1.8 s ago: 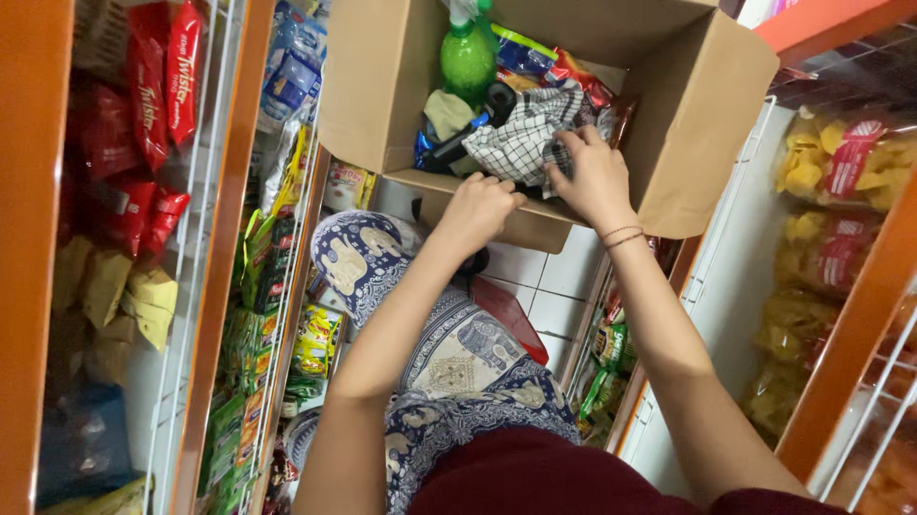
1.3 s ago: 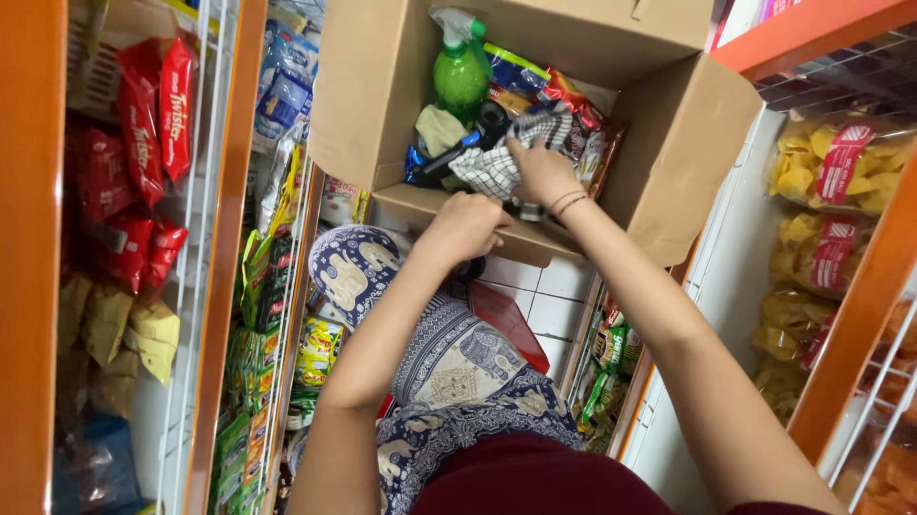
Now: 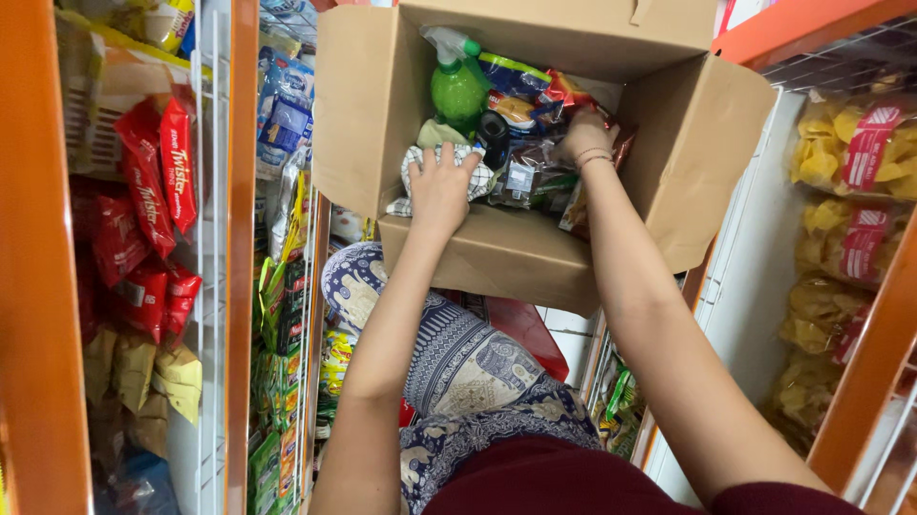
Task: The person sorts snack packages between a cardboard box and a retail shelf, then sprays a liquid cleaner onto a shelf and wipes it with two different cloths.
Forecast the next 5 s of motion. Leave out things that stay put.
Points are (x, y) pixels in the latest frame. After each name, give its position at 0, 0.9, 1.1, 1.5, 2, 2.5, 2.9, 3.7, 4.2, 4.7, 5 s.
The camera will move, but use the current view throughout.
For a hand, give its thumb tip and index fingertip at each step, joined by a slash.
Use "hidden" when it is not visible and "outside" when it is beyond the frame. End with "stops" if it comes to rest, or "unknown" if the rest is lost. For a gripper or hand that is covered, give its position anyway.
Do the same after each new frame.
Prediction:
black and white checkered cloth: (447, 175) (440, 174) (448, 172) outside stops
brown and white sesame stick packet: (590, 193) (590, 193) (590, 193) (590, 193) (542, 207) (498, 220) (297, 371) hidden hidden hidden hidden
blue Oreo packet: (552, 114) (546, 103) (535, 100) (515, 103) outside stops
left hand: (452, 187)/(473, 157) (448, 187)/(470, 154) (463, 196)/(470, 140) (519, 187)/(514, 152) (604, 213)/(586, 147) (570, 194)/(547, 150) (528, 223)/(470, 148) outside outside (391, 16)/outside (197, 233)/(79, 226)
right hand: (549, 160)/(588, 106) (555, 105)/(561, 101) (544, 83)/(549, 82) (538, 80)/(539, 80) (542, 103)/(552, 107) (549, 138)/(557, 131) (515, 165)/(503, 167) (488, 121)/(479, 58) outside (412, 18)/outside (243, 186)/(197, 156)

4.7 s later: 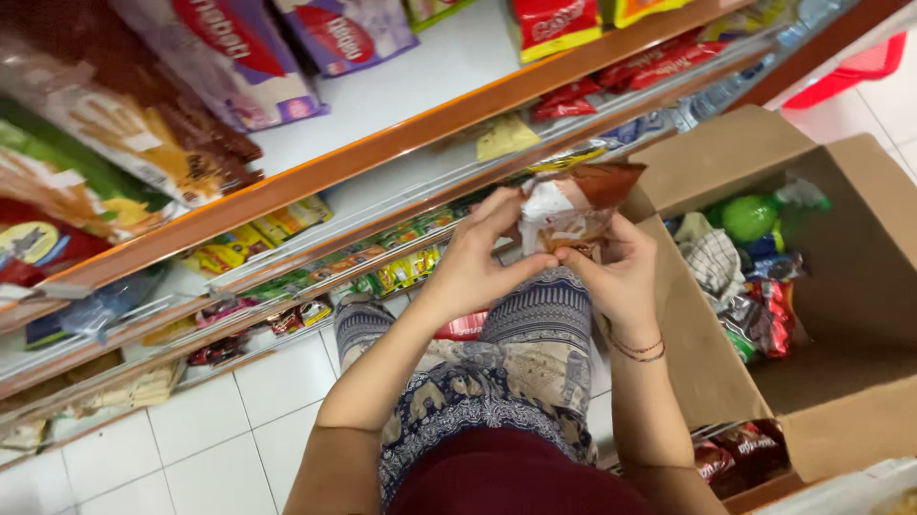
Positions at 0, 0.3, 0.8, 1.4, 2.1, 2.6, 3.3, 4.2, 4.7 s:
brown and white sesame stick packet: (576, 210) (390, 190) (42, 150) (23, 118) (39, 105) (2, 117) (34, 110) (18, 116) (27, 149)
left hand: (554, 262)/(538, 199) (384, 257)/(342, 206) (101, 225)/(20, 206) (82, 200)/(22, 180) (55, 217)/outside (45, 217)/outside (50, 212)/outside (36, 231)/outside (96, 264)/(37, 241)
right hand: (557, 250)/(570, 224) (415, 246)/(411, 215) (149, 198)/(143, 163) (126, 178)/(110, 141) (146, 169)/(56, 140) (138, 177)/(18, 140) (133, 191)/(78, 162) (129, 188)/(65, 165) (142, 231)/(89, 206)

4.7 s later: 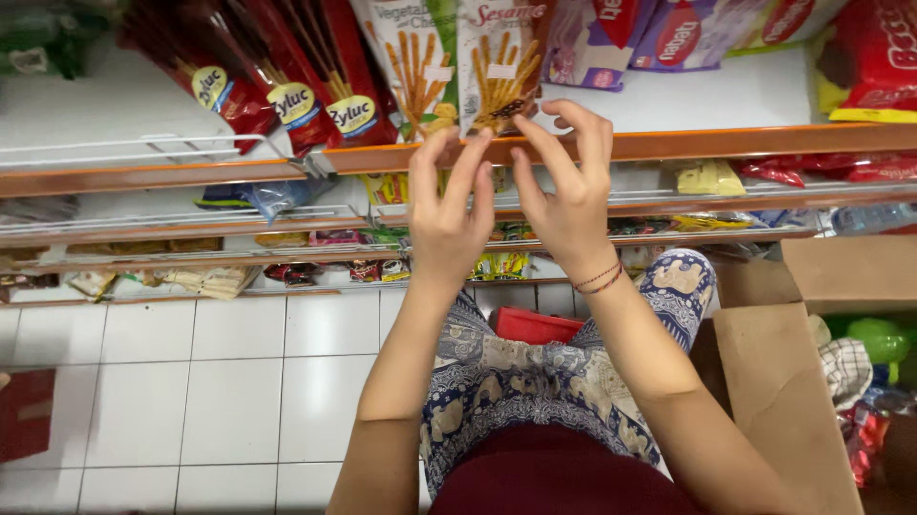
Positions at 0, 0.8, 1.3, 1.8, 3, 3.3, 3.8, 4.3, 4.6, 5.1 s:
black and white checkered cloth: (845, 369) (845, 369) (719, 421) (781, 470) (810, 486) (809, 479) (756, 494) stops
black barcode scanner with blue trigger: hidden hidden hidden hidden (696, 371) (699, 366) (842, 469) (778, 428) (753, 431) (731, 421)
pale green cloth: (818, 330) (818, 330) (818, 330) (818, 330) (818, 330) (782, 438) outside outside (796, 508) (748, 496)
left hand: (482, 166)/(482, 131) (790, 393)/(826, 377) (688, 397)/(734, 396) (754, 459)/(787, 442) (658, 355)/(685, 341) (660, 359)/(679, 340) (793, 462)/(804, 436) (724, 423)/(737, 403) (700, 414)/(719, 402) (678, 385)/(711, 362)
right hand: (520, 155)/(520, 119) (836, 432)/(872, 429) (768, 456)/(789, 454) (777, 460)/(789, 444) (790, 486)/(806, 473) (788, 478)/(807, 465) (746, 452)/(781, 440) (762, 501)/(778, 479) (727, 489)/(777, 477) outside

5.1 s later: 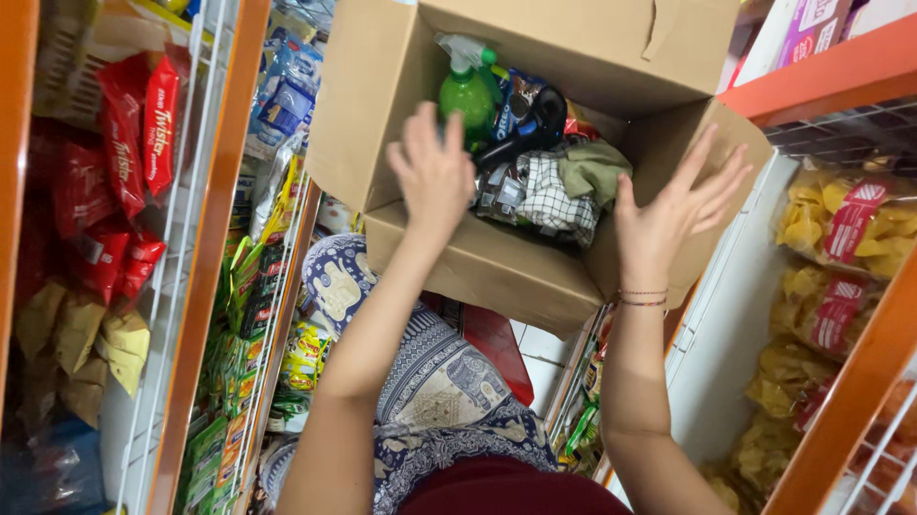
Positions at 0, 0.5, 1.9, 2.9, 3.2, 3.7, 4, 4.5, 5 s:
open cardboard box: (533, 160) (545, 174) (643, 124) (614, 65) (582, 142) (534, 398) (533, 469) outside outside
black and white checkered cloth: (553, 195) (553, 195) (635, 161) (664, 80) (656, 145) (592, 398) (575, 461) outside outside
black barcode scanner with blue trigger: (530, 129) (530, 129) (591, 92) (557, 53) (527, 129) (492, 377) (499, 449) outside outside
pale green cloth: (593, 170) (593, 170) (689, 132) (698, 22) (671, 67) (577, 299) (535, 376) outside outside
blue Oreo packet: (516, 106) (516, 106) (562, 85) (525, 68) (495, 149) hidden hidden hidden hidden
left hand: (463, 160)/(451, 114) (401, 131)/(388, 116) (468, 109)/(463, 115) (446, 176)/(446, 177) (452, 305)/(447, 291) outside outside outside outside
right hand: (620, 180)/(716, 126) (656, 195)/(707, 152) (803, 139)/(836, 83) outside outside (669, 221)/(614, 182) (577, 326)/(506, 317) outside/(512, 488) (411, 490)/(355, 481)

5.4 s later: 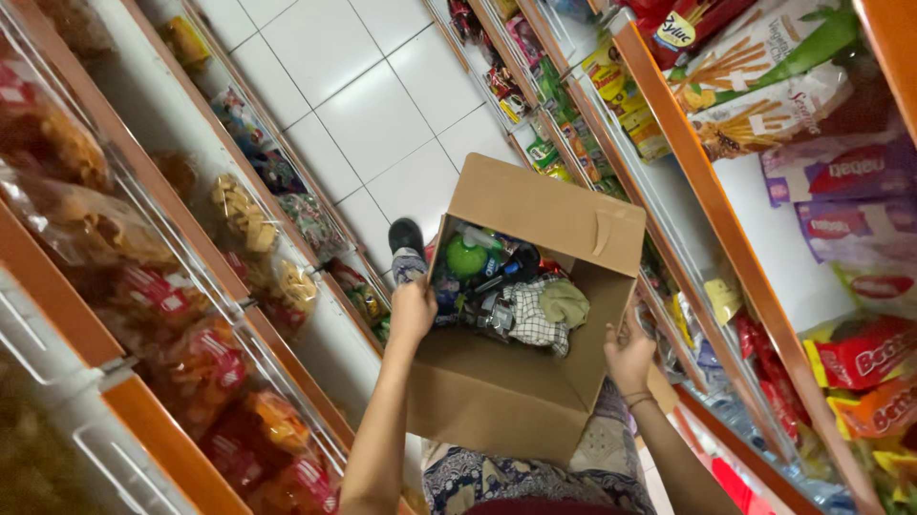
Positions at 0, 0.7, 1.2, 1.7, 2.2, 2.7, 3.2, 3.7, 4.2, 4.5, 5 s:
open cardboard box: (521, 308) (490, 86) outside outside outside outside outside outside outside outside outside
black and white checkered cloth: (532, 316) (501, 113) (458, 13) outside (448, 19) (453, 8) outside outside outside outside outside
black barcode scanner with blue trigger: (509, 270) (480, 73) outside outside outside outside outside outside outside outside outside
pale green cloth: (563, 303) (526, 93) outside outside (474, 1) outside outside outside outside outside outside
blue Oreo packet: hidden (465, 63) outside outside outside outside outside outside outside outside hidden
left hand: (429, 286)/(430, 285) (404, 105)/(392, 83) (379, 54)/(333, 51) (354, 4)/outside (362, 26)/outside (374, 14)/outside outside outside outside outside outside
right hand: (612, 328)/(629, 299) (565, 111)/(588, 70) (509, 14)/outside outside (493, 27)/outside (503, 22)/outside outside outside outside outside outside

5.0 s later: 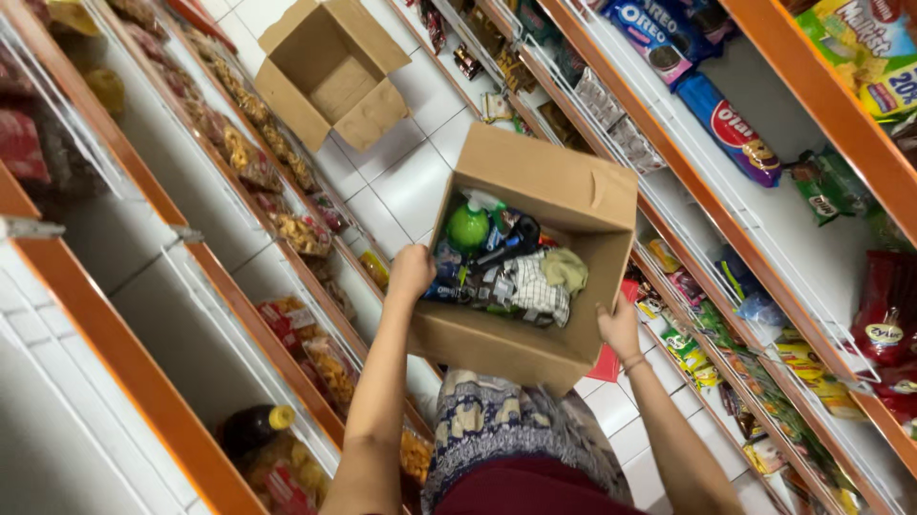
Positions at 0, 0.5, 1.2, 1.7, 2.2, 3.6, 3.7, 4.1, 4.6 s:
open cardboard box: (523, 260) (512, 210) (484, 198) (373, 148) (381, 160) (394, 158) (400, 161) (404, 159) (413, 167)
black and white checkered cloth: (536, 289) (531, 234) (512, 205) (404, 142) (410, 158) (421, 162) (425, 166) (428, 165) (445, 175)
black barcode scanner with blue trigger: (512, 243) (496, 202) (468, 189) (360, 135) (367, 152) (382, 147) (386, 149) (389, 147) (409, 157)
pale green cloth: (565, 270) (550, 209) (518, 178) (403, 113) (408, 131) (425, 137) (431, 141) (435, 140) (452, 152)
blue Oreo packet: hidden hidden hidden hidden (355, 157) (368, 149) (373, 153) (377, 150) (395, 157)
left hand: (430, 254)/(425, 258) (423, 230)/(416, 231) (413, 239)/(410, 243) (318, 207)/(316, 211) (322, 215)/(291, 191) (337, 208)/(314, 176) (339, 209)/(316, 176) (341, 208)/(319, 175) (354, 207)/(331, 175)
right hand: (597, 296)/(598, 283) (590, 219)/(587, 203) (554, 175)/(548, 164) (439, 112)/(429, 98) (444, 126)/(437, 94) (469, 153)/(471, 129) (470, 153)/(473, 129) (476, 157)/(480, 132) (485, 167)/(493, 148)

